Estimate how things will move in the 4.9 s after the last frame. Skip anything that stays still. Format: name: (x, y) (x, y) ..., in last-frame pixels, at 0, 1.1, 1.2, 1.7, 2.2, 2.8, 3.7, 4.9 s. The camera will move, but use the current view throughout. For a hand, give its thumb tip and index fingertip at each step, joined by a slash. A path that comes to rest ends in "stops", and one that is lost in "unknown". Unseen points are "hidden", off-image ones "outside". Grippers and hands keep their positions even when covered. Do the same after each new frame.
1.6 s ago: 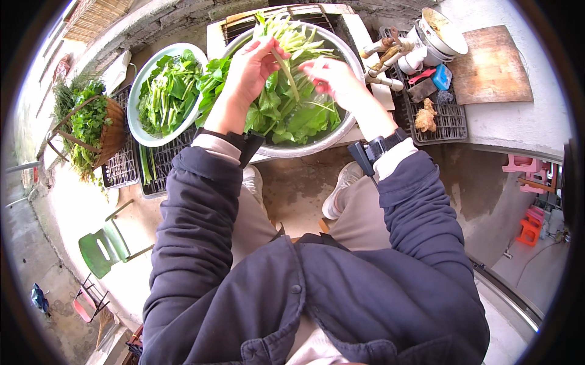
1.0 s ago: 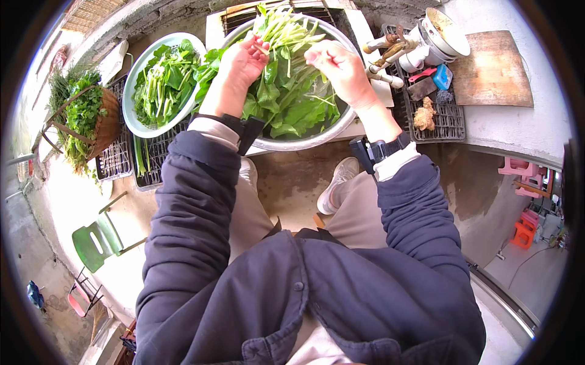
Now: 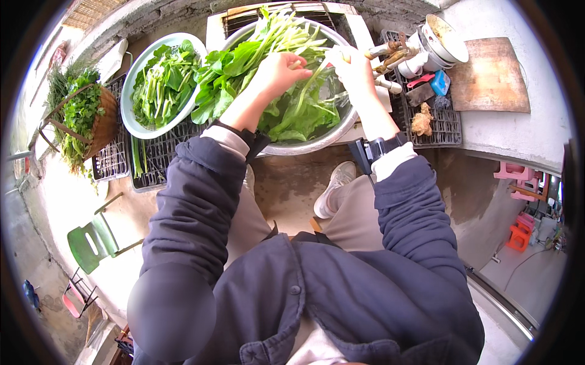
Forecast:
bunch of pale green stalks: (318, 73) (291, 67) (289, 66) (322, 72) (302, 83) (166, 67) hidden hidden
bunch of thin green stalks: hidden hidden hidden hidden hidden (328, 100) (328, 84) (342, 84)
left hand: (310, 75)/(304, 70) (279, 38)/(281, 42) (277, 38)/(280, 42) (262, 33)/(268, 38) (312, 60)/(320, 66) (162, 55)/(152, 47) (310, 83)/(311, 78) (288, 64)/(288, 69)
right hand: (328, 56)/(329, 61) (304, 67)/(299, 68) (299, 69)/(294, 72) (323, 53)/(313, 56) (349, 36)/(309, 63) (336, 49)/(323, 58) (346, 88)/(346, 81) (333, 63)/(334, 64)

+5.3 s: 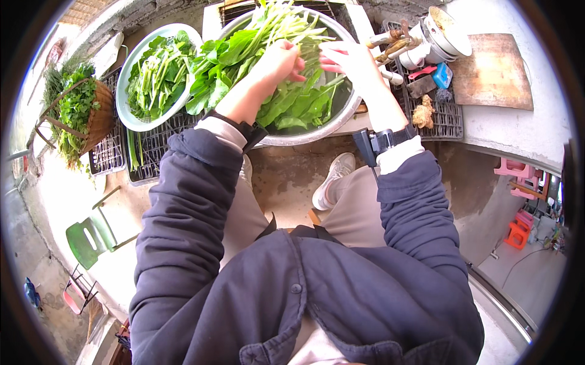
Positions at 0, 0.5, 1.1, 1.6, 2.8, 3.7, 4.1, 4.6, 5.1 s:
bunch of thin green stalks: (331, 64) (328, 71) (333, 61) (334, 58) (322, 66) (294, 58) (270, 50) (303, 72) (159, 60)
left hand: (298, 47)/(300, 55) (313, 47)/(293, 50) (339, 69)/(337, 62) (334, 65)/(334, 63) (287, 44)/(290, 46) (288, 26)/(291, 31) (260, 27)/(268, 34) (297, 41)/(319, 52) (133, 27)/(152, 23)
right hand: (326, 55)/(323, 52) (342, 63)/(340, 57) (344, 61)/(342, 52) (340, 55)/(340, 52) (336, 31)/(326, 30) (300, 52)/(291, 60) (334, 34)/(325, 34) (327, 40)/(317, 31) (336, 31)/(321, 29)

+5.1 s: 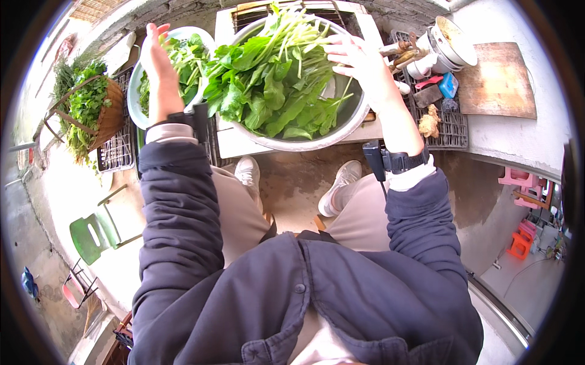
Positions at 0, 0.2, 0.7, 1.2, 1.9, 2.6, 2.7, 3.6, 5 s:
small bunch of leafy stems: hidden hidden (324, 96) (326, 67) (338, 53) (330, 64) (340, 67) (340, 68) (419, 37)
left hand: (149, 27)/(167, 24) (151, 38)/(159, 40) (169, 44)/(150, 43) (308, 54)/(303, 44) (313, 51)/(315, 54) (268, 21)/(272, 19) (297, 30)/(298, 27) (337, 82)/(328, 76) (300, 35)/(299, 36)
right hand: (348, 41)/(332, 39) (354, 62)/(345, 61) (325, 98)/(325, 99) (334, 59)/(333, 52) (353, 42)/(354, 43) (338, 50)/(335, 50) (342, 47)/(335, 48) (355, 57)/(358, 54) (420, 33)/(415, 34)

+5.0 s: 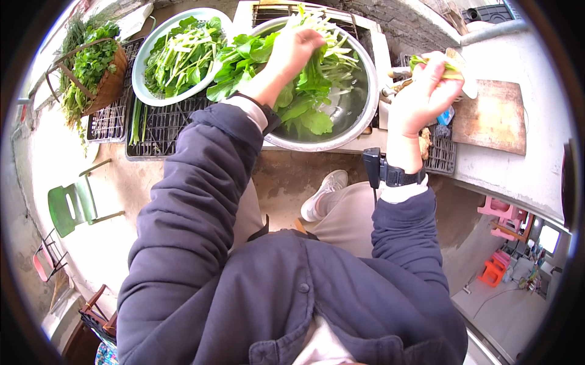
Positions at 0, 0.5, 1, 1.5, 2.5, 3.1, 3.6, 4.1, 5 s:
small bunch of leafy stems: (435, 66) (312, 62) (267, 30) (327, 76) (168, 51) hidden hidden hidden hidden
left hand: (322, 41)/(320, 41) (300, 20)/(308, 23) (264, 11)/(269, 15) (341, 64)/(343, 66) (156, 24)/(143, 40) (326, 102)/(325, 96) (313, 112)/(309, 108) (312, 109)/(311, 106) (303, 104)/(305, 101)
right hand: (437, 63)/(432, 62) (333, 59)/(325, 62) (318, 79)/(317, 86) (359, 64)/(341, 61) (340, 78)/(339, 78) (333, 97)/(333, 96) (338, 92)/(338, 87) (333, 84)/(332, 82) (335, 96)/(335, 92)

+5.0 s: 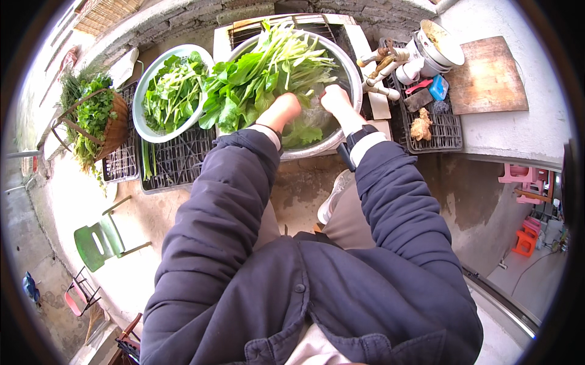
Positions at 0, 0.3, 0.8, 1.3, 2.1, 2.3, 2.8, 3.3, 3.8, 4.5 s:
bunch of long leafy greens: (313, 96) (315, 93) (317, 97) (324, 108) (319, 89) (321, 85) (322, 77) (320, 79) (299, 65) (285, 72)
left hand: (296, 113)/(298, 110) (304, 97)/(310, 97) (303, 89)/(305, 94) (308, 78)/(309, 77) (308, 77)/(307, 76) (300, 65)/(301, 66) (323, 91)/(320, 86) (323, 72)/(326, 73) (274, 36)/(274, 38) (260, 29)/(269, 31)
right hand: (324, 98)/(324, 94) (322, 74)/(321, 71) (324, 75)/(321, 76) (336, 83)/(332, 84) (339, 71)/(335, 67) (344, 65)/(340, 61) (336, 63)/(333, 63) (339, 58)/(339, 56) (359, 43)/(350, 39) (358, 44)/(352, 49)

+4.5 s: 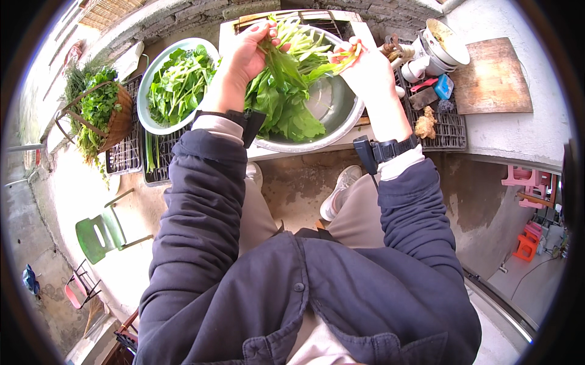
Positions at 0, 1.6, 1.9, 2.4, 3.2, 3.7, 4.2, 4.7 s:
bunch of long leafy greens: (291, 66) (292, 78) (292, 77) (289, 69) (316, 72) (298, 52) (312, 67) (310, 82)
left hand: (266, 23)/(275, 25) (297, 44)/(299, 43) (292, 38)/(300, 37) (280, 27)/(295, 27) (295, 36)/(295, 31) (277, 30)/(277, 25) (305, 51)/(303, 50) (280, 27)/(294, 35)
right hand: (363, 39)/(357, 44) (332, 33)/(326, 36) (307, 51)/(307, 49) (302, 70)/(300, 67) (318, 63)/(310, 66) (317, 51)/(320, 53) (305, 57)/(305, 50) (295, 70)/(299, 69)

